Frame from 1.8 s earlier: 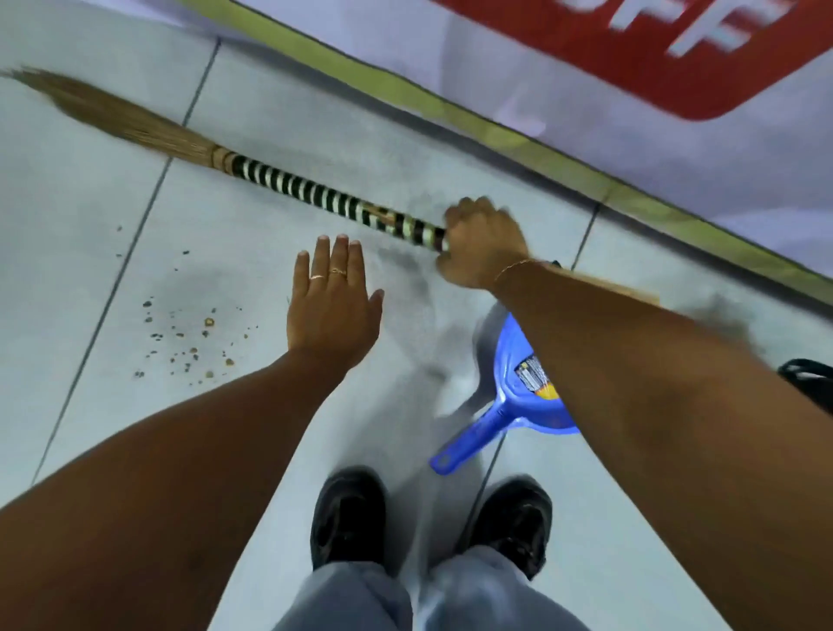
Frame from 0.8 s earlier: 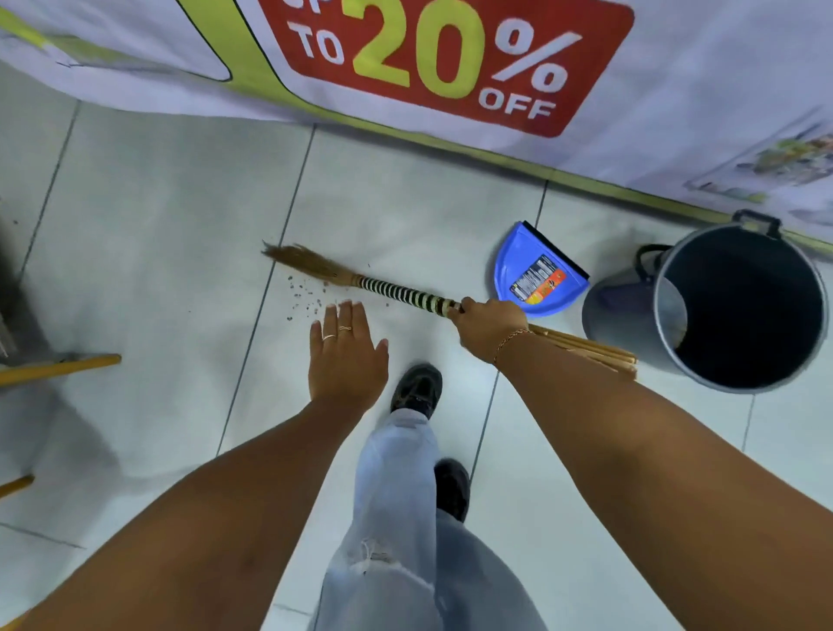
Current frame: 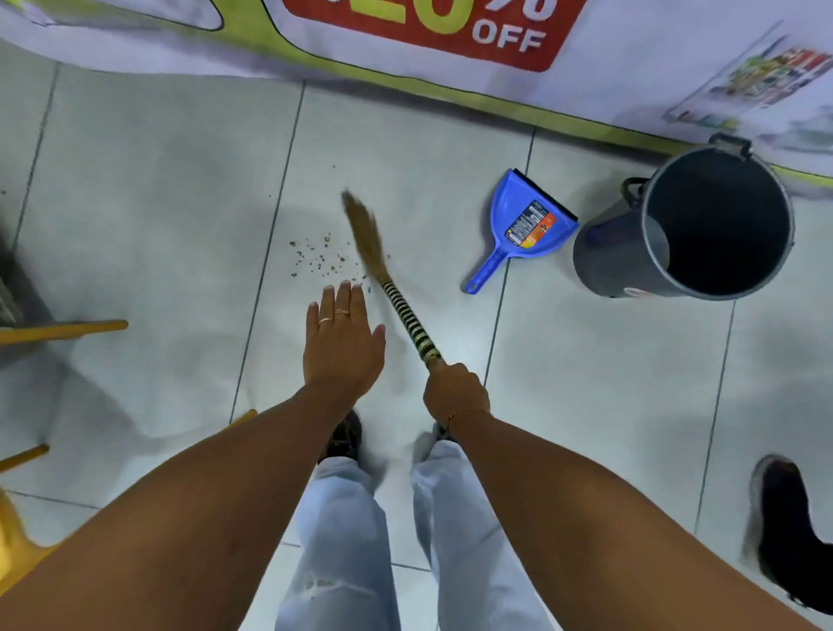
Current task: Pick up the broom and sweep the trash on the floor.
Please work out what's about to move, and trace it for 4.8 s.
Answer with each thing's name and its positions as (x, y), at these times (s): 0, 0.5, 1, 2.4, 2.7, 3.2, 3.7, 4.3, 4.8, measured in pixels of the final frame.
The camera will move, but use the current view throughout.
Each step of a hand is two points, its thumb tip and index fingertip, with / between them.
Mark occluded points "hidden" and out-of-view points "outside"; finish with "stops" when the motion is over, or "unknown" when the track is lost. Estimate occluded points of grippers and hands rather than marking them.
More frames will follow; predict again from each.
straw broom with striped handle: (407, 319) (402, 318) (333, 362) (272, 368) (338, 243) (381, 155) (379, 183) (426, 139) (421, 201)
left hand: (377, 322)/(350, 281) (304, 373)/(279, 327) (252, 355)/(229, 311) (219, 365)/(193, 323) (273, 303)/(245, 261) (348, 200)/(312, 171) (359, 219)/(324, 193) (381, 212)/(346, 187) (391, 235)/(360, 210)
right hand: (439, 373)/(440, 365) (415, 431)/(423, 387) (337, 426)/(347, 418) (276, 433)/(286, 425) (359, 328)/(373, 307) (418, 196)/(426, 198) (450, 204)/(438, 207) (477, 193)/(466, 188) (497, 222)/(478, 223)

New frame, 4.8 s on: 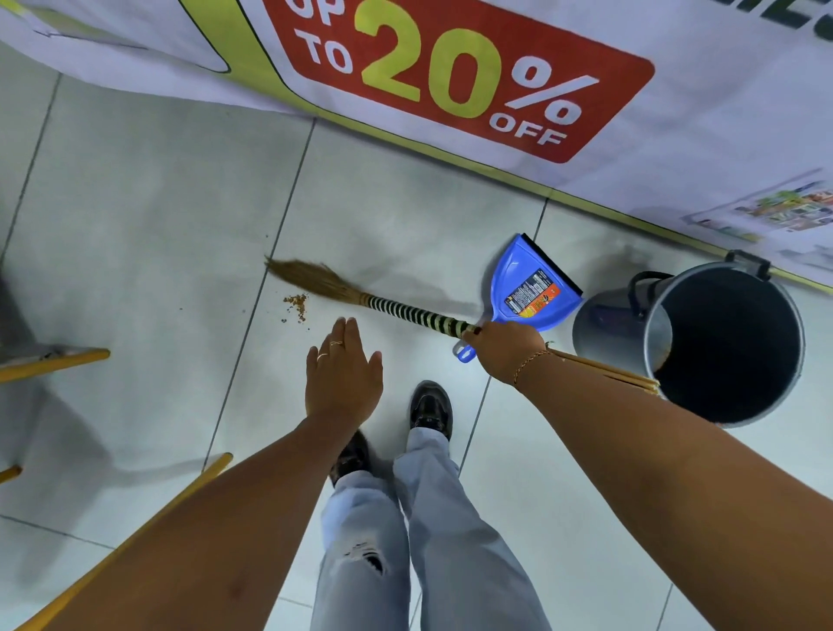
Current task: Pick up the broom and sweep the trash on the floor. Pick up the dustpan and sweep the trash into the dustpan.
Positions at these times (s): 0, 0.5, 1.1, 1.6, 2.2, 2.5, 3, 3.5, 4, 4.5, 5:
straw broom with striped handle: (411, 314) (393, 333) (598, 327) (578, 306) (510, 333) (421, 355) (354, 402) (359, 415) (341, 411) (341, 410) (331, 413)
blue plastic dustpan: (527, 293) (527, 293) (527, 293) (517, 282) (404, 292) (341, 311) (257, 379) (227, 381) (216, 354) stops
pile of brown trash crumbs: (295, 306) (295, 306) (295, 306) (295, 306) (295, 306) (295, 306) (295, 306) (295, 306) (248, 349) (236, 352) (231, 361)
left hand: (375, 353)/(346, 318) (351, 389)/(327, 348) (488, 353)/(474, 325) (493, 327)/(476, 300) (389, 366)/(369, 348) (288, 397)/(274, 366) (194, 448)/(191, 421) (192, 433)/(174, 414) (173, 398)/(152, 372) (164, 398)/(145, 370) (166, 399)/(148, 369)
right hand: (490, 339)/(471, 329) (494, 431)/(473, 394) (567, 399)/(567, 400) (538, 390)/(552, 380) (504, 399)/(536, 384) (413, 412)/(431, 396) (344, 456)/(358, 448) (352, 451)/(366, 431) (358, 448)/(360, 418) (360, 445)/(362, 415) (343, 457)/(346, 426)

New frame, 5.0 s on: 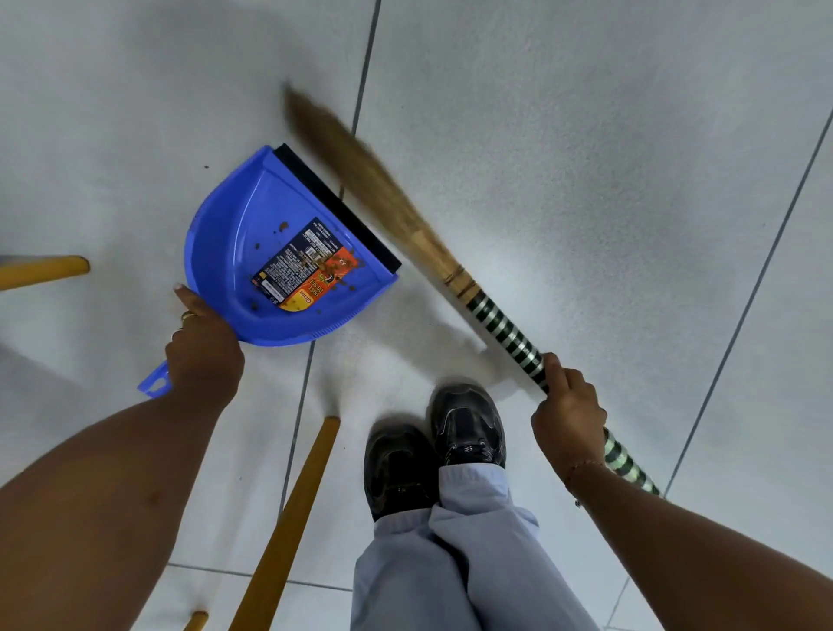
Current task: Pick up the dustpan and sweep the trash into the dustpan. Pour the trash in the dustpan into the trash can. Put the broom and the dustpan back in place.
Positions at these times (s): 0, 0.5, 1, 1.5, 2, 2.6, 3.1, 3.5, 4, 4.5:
straw broom with striped handle: (514, 342) (521, 372) (516, 317) outside outside outside outside outside outside outside
blue plastic dustpan: (281, 255) (284, 257) (313, 238) hidden hidden hidden hidden outside outside outside
pile of brown trash crumbs: (321, 264) (322, 266) (364, 236) (765, 101) outside hidden hidden hidden hidden hidden
left hand: (218, 339)/(172, 286) (227, 339)/(181, 288) (277, 378)/(230, 334) (718, 355)/(649, 257) unknown
right hand: (561, 416)/(549, 363) (558, 442)/(550, 388) (536, 418)/(555, 341) outside outside outside outside outside outside outside

